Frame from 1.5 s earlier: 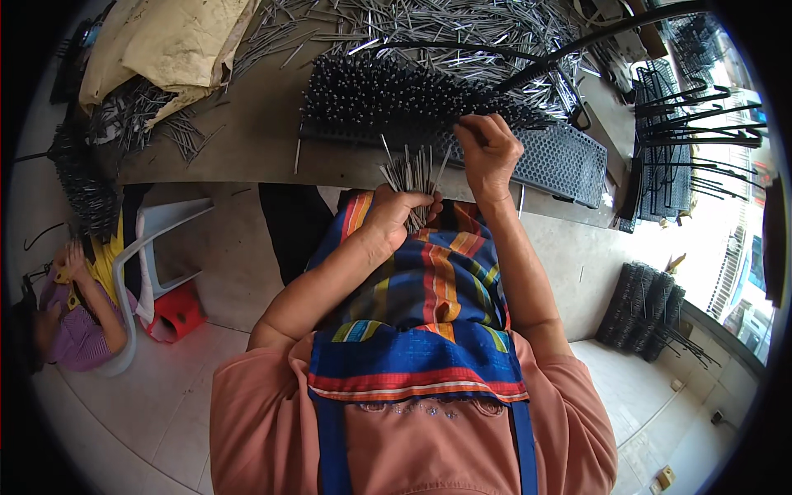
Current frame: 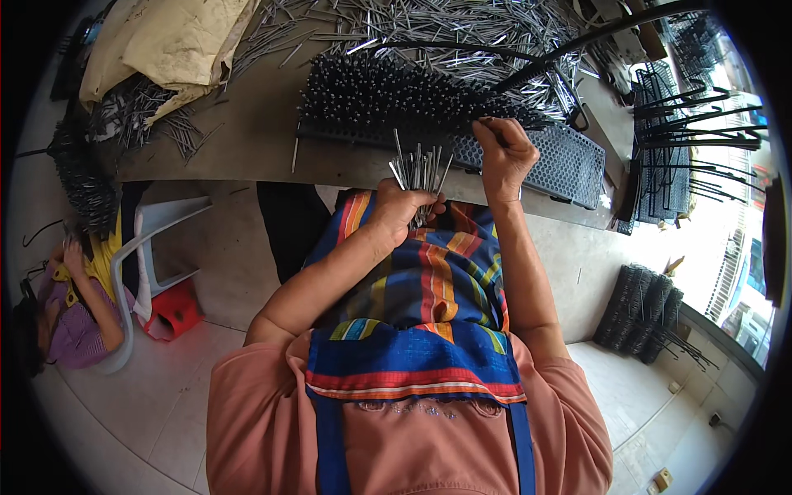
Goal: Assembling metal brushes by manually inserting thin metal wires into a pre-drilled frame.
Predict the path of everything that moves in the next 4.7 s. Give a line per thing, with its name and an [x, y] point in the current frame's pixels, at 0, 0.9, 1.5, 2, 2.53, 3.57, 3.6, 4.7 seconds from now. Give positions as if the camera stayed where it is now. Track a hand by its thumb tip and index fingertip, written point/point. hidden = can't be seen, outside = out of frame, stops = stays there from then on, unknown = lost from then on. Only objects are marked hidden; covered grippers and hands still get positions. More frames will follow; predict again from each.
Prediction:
bundle of thin metal wires: [418, 179] [415, 175] [370, 187] [370, 183] [372, 177] [379, 177] [379, 177] [390, 179]
left hand: [435, 195]/[438, 187] [432, 190]/[433, 179] [392, 198]/[391, 188] [392, 193]/[390, 185] [393, 185]/[392, 177] [398, 190]/[400, 183] [398, 190]/[400, 182] [407, 194]/[410, 180]
right hand: [479, 126]/[483, 125] [467, 135]/[471, 133] [430, 122]/[430, 119] [407, 119]/[410, 112] [386, 112]/[389, 105] [424, 119]/[425, 111] [422, 121]/[424, 113] [439, 129]/[442, 121]

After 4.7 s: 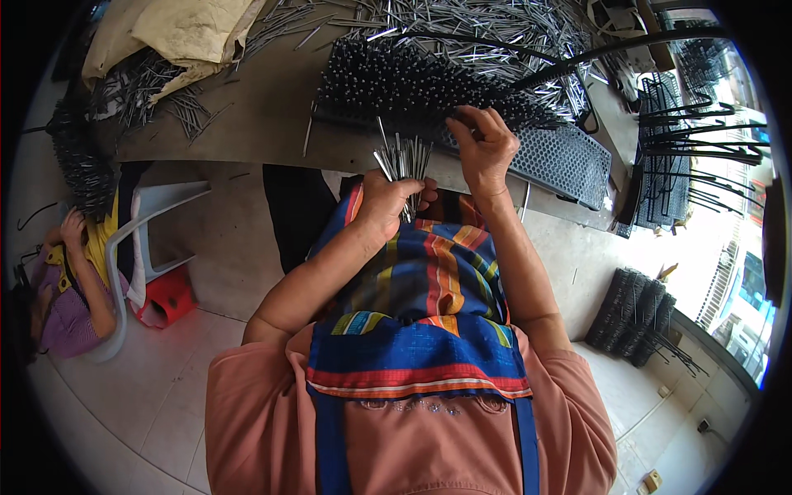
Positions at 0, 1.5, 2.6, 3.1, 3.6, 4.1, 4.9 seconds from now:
bundle of thin metal wires: [405, 168] [415, 166] [427, 173] [430, 174] [432, 173] [441, 175] [433, 198]
left hand: [421, 184]/[424, 170] [432, 182]/[437, 177] [442, 187]/[448, 177] [444, 188]/[450, 176] [447, 184]/[452, 174] [459, 189]/[464, 177] [447, 215]/[453, 203]
right hand: [457, 121]/[461, 113] [472, 122]/[475, 116] [495, 127]/[496, 125] [486, 128]/[489, 120] [486, 126]/[490, 116] [473, 160]/[477, 164] [508, 132]/[511, 129]

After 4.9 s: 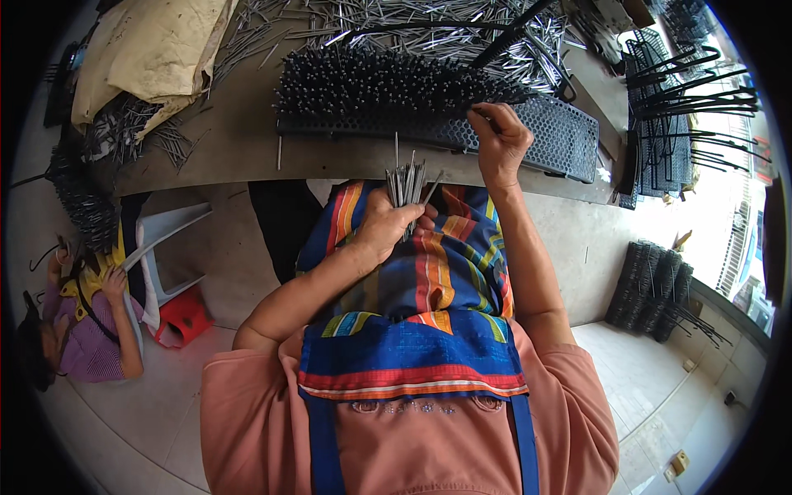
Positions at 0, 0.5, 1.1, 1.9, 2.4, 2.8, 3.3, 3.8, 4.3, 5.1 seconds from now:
bundle of thin metal wires: [406, 192] [412, 165] [411, 167] [415, 164] [415, 165] [410, 165] [411, 166] [407, 167] [405, 168] [407, 175]
left hand: [422, 207]/[428, 195] [429, 178]/[433, 169] [429, 180]/[432, 169] [433, 178]/[436, 168] [434, 177]/[437, 168] [427, 177]/[430, 166] [428, 180]/[433, 167] [425, 181]/[429, 169] [423, 181]/[425, 171] [428, 190]/[432, 177]
right hand: [473, 114]/[475, 110] [461, 123]/[463, 117] [501, 117]/[502, 115] [483, 116]/[486, 110] [480, 110]/[484, 102] [485, 109]/[487, 106] [488, 112]/[490, 105] [485, 114]/[489, 106] [473, 110]/[466, 99] [439, 152]/[443, 153]

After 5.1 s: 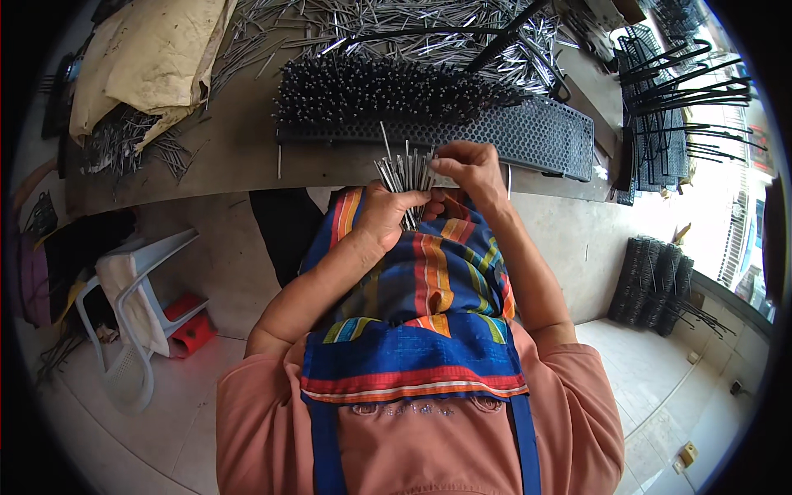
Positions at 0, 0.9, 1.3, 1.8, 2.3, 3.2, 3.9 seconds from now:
bundle of thin metal wires: [407, 181] [356, 181] [356, 184] [355, 187] [358, 195] [363, 192] [364, 183]
left hand: [428, 195]/[432, 182] [373, 187]/[378, 177] [375, 191]/[378, 180] [375, 194]/[379, 186] [377, 206]/[382, 194] [381, 199]/[384, 187] [382, 188]/[386, 178]
right hand: [439, 157]/[443, 158] [401, 118]/[398, 111] [390, 123]/[390, 115] [372, 111]/[374, 104] [365, 110]/[366, 106] [398, 113]/[399, 107] [420, 117]/[421, 116]

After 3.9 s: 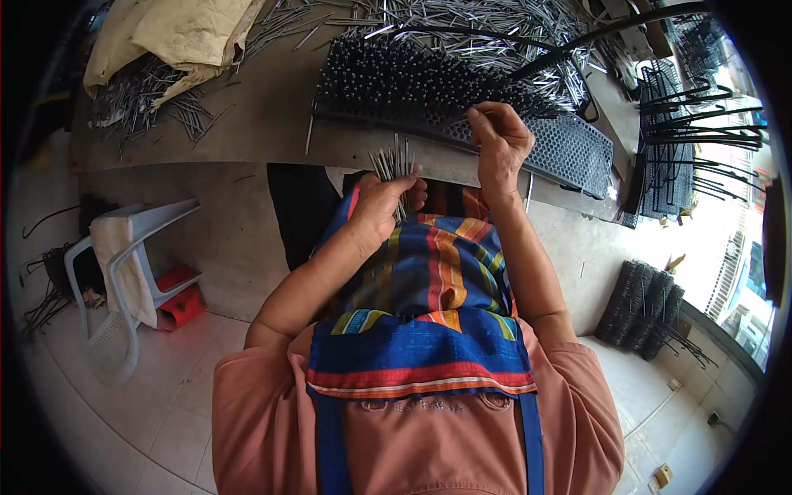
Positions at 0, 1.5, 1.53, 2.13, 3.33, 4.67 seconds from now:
left hand: [414, 177]/[418, 169] [420, 180]/[424, 172] [416, 181]/[421, 173] [413, 199]/[420, 190] [424, 180]/[427, 169] [405, 174]/[408, 167]
right hand: [466, 114]/[468, 113] [456, 137]/[457, 142] [464, 129]/[465, 134] [460, 117]/[463, 112] [488, 121]/[491, 116] [419, 106]/[420, 99]

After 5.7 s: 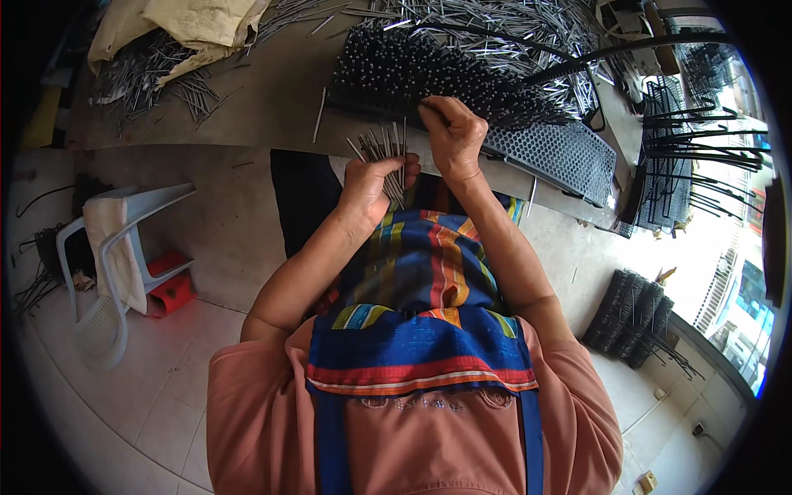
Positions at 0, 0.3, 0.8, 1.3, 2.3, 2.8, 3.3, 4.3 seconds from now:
bundle of thin metal wires: [385, 156] [383, 154] [388, 165] [393, 192] [396, 160] [405, 179] [413, 202] [407, 169]
left hand: [403, 158]/[405, 149] [400, 155]/[402, 144] [408, 169]/[411, 162] [411, 201]/[415, 194] [419, 163]/[422, 155] [421, 177]/[430, 181] [426, 217]/[433, 206] [425, 175]/[431, 165]
right hand: [428, 109]/[430, 102] [428, 112]/[431, 104] [438, 123]/[441, 128] [446, 107]/[449, 100] [426, 143]/[430, 146] [468, 111]/[469, 107] [457, 117]/[458, 110] [465, 138]/[464, 142]

